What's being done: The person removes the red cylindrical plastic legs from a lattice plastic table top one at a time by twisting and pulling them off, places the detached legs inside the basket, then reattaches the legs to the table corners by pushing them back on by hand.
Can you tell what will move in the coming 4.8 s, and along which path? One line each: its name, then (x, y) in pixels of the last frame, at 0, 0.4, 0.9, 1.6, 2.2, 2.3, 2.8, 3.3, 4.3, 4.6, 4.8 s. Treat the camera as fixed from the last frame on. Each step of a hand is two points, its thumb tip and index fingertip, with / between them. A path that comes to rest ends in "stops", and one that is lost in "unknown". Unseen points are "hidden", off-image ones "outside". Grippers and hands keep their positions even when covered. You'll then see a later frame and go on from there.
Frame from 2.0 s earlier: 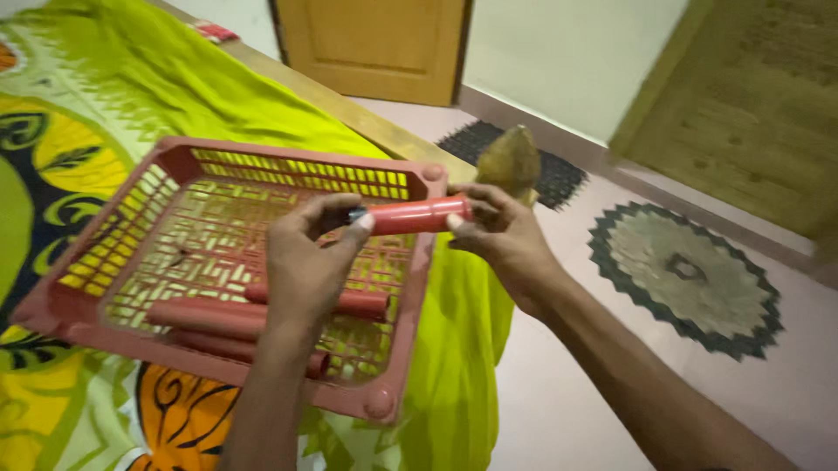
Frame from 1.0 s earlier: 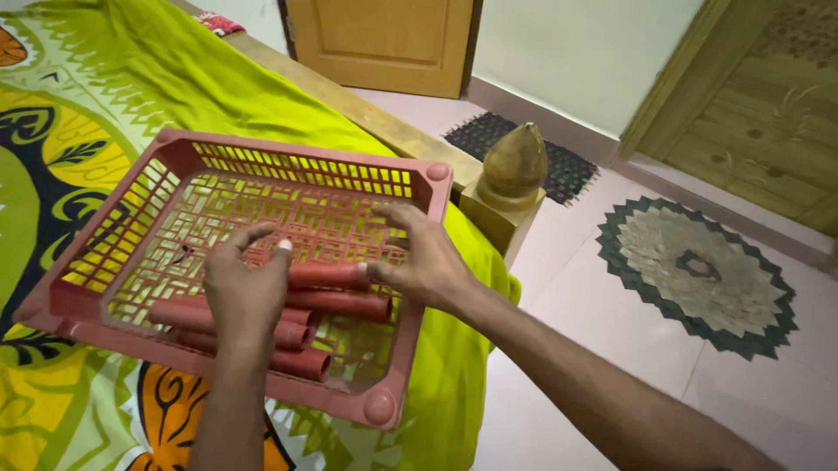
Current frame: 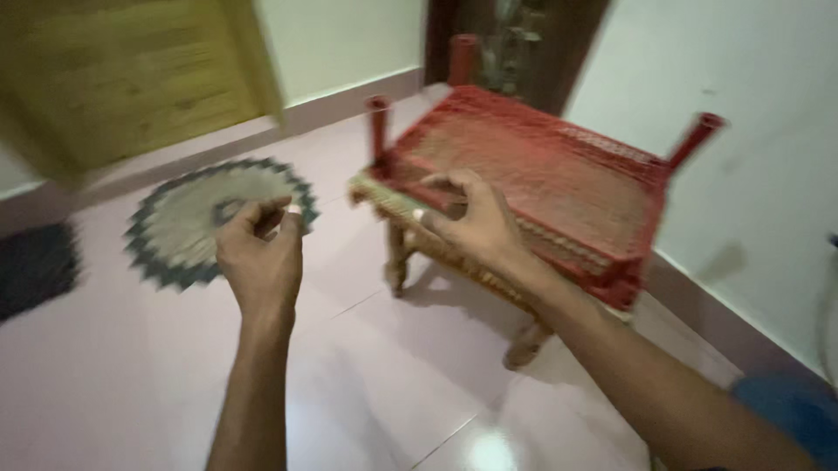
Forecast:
red lattice plastic table top: (526, 183) (526, 183) (445, 172) (452, 132) (422, 78) (414, 67) stops
red plastic leg with black tip: (378, 131) (378, 131) (281, 136) (350, 212) (356, 188) (354, 196) (357, 181) (338, 170) (327, 162) (338, 168) (344, 158)
red plastic leg with black tip: (462, 62) (462, 62) (462, 62) (308, 22) outside stops
red plastic leg with black tip: (691, 143) (691, 143) (691, 143) (564, 10) outside stops
left hand: (290, 212)/(288, 200) (289, 171)/(252, 147) (303, 167)/(288, 154) (362, 253)/(340, 225) (365, 260)/(353, 242) (367, 257)/(354, 228) (367, 237)/(352, 196) (356, 213)/(349, 184) (339, 202)/(353, 165) (336, 201)/(353, 169) (350, 202)/(355, 165)
right hand: (426, 219)/(432, 184) (446, 269)/(470, 221) (498, 288)/(491, 233) (506, 212)/(524, 167) (312, 173)/(330, 172) (314, 214)/(331, 199) (343, 176)/(356, 141) (306, 149)/(333, 136) (297, 167)/(312, 139) (324, 171)/(364, 149) (323, 165)/(338, 142)

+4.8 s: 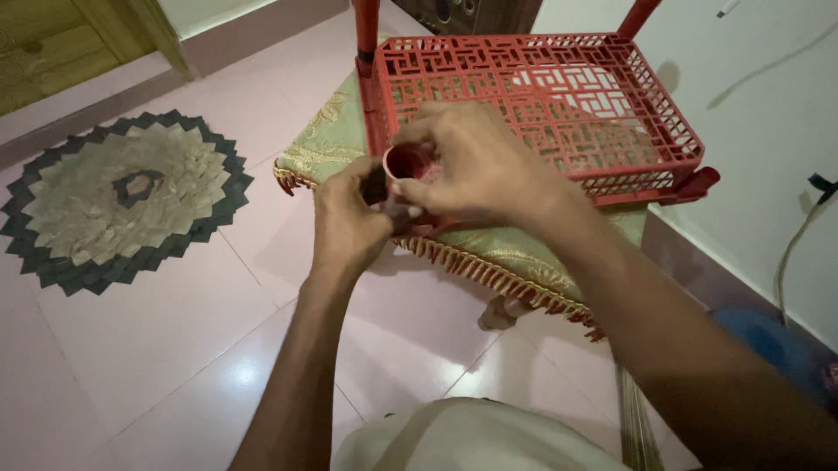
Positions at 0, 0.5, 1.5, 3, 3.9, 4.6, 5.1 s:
red plastic leg with black tip: (406, 173) (392, 168) (410, 168) (215, 240) outside outside outside
left hand: (411, 212)/(408, 171) (401, 192)/(392, 152) (405, 204)/(399, 186) (176, 283)/(150, 261) unknown
right hand: (400, 192)/(400, 157) (386, 174)/(362, 119) (391, 178)/(408, 122) (273, 216)/(253, 181) outside outside outside

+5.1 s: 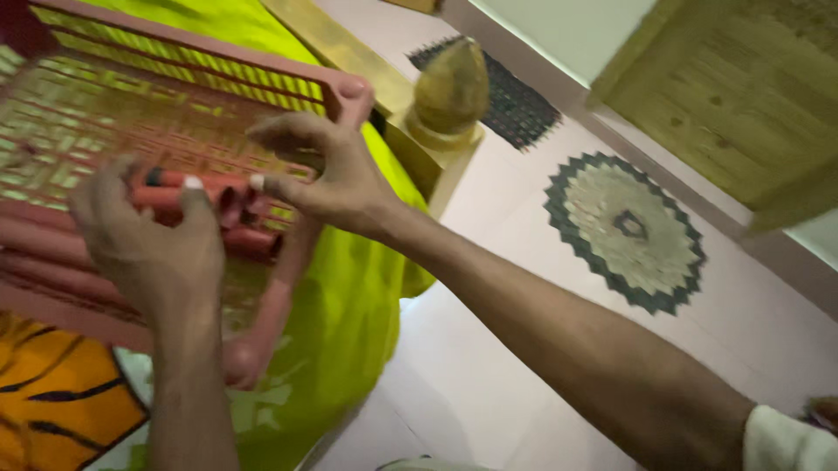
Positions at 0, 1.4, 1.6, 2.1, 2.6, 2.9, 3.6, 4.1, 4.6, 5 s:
left hand: (184, 191)/(137, 171) (835, 467)/outside outside outside outside outside outside outside outside outside
right hand: (260, 185)/(260, 135) outside outside outside outside outside outside outside outside outside

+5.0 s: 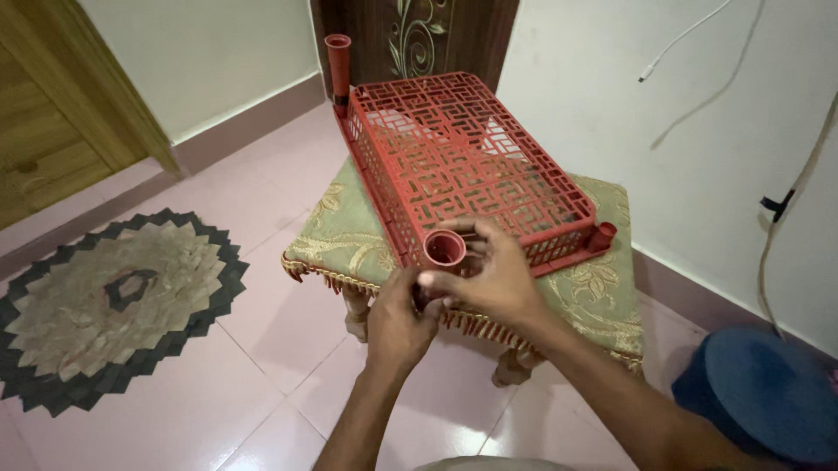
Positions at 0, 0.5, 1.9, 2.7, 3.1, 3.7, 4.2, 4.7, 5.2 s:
red plastic leg with black tip: (440, 262) (436, 264) (441, 278) (444, 274) (430, 303) (413, 306) (409, 294) (320, 307) outside
left hand: (447, 299)/(425, 279) (443, 306)/(423, 279) (441, 324)/(422, 306) (450, 323)/(426, 301) (449, 331)/(419, 306) (449, 339)/(417, 315) (441, 338)/(417, 312) (289, 354)/(269, 334) outside
right hand: (429, 279)/(441, 229) (420, 282)/(427, 235) (421, 300)/(431, 269) (432, 289)/(418, 262) (433, 330)/(419, 287) (427, 315)/(408, 281) (412, 310)/(395, 245) (362, 283)/(345, 243) outside

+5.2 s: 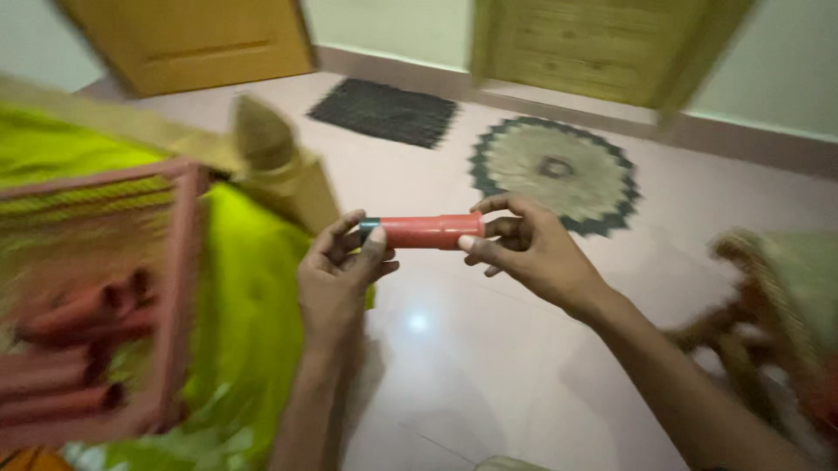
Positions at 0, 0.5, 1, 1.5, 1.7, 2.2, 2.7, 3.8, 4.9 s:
red plastic leg with black tip: (422, 232) (69, 303) (72, 359) (72, 359) hidden hidden hidden hidden hidden
left hand: (377, 232)/(367, 214) (33, 324)/(35, 321) (90, 334)/(49, 349) (269, 230)/(226, 216) (425, 207)/(402, 185) (774, 326)/(763, 301) (787, 305)/(774, 275) (775, 333)/(769, 307) (765, 356)/(765, 328)
right hand: (470, 243)/(475, 214) (141, 296)/(148, 248) (172, 296)/(161, 275) (406, 219)/(408, 204) (556, 209)/(565, 197) (814, 345)/outside outside (790, 287)/outside (821, 291)/outside

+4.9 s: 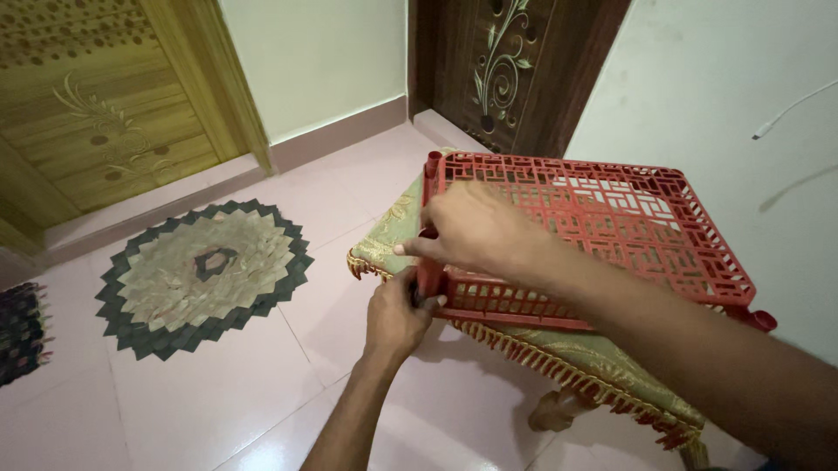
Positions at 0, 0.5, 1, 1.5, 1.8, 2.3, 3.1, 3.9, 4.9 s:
red plastic leg with black tip: (428, 268) (429, 257) (432, 255) (420, 254) (425, 251) (425, 249) (423, 256) (354, 246) hidden
left hand: (442, 300)/(427, 280) (439, 267)/(414, 199) (447, 259)/(448, 232) (443, 265)/(431, 218) (440, 263)/(436, 228) (433, 262)/(408, 213) (446, 271)/(422, 226) (348, 242)/(316, 226) unknown
right hand: (418, 256)/(432, 232) (439, 266)/(435, 203) (422, 280)/(420, 243) (426, 274)/(425, 245) (428, 270)/(439, 234) (433, 270)/(437, 225) (424, 291)/(438, 227) (395, 258)/(396, 235) outside

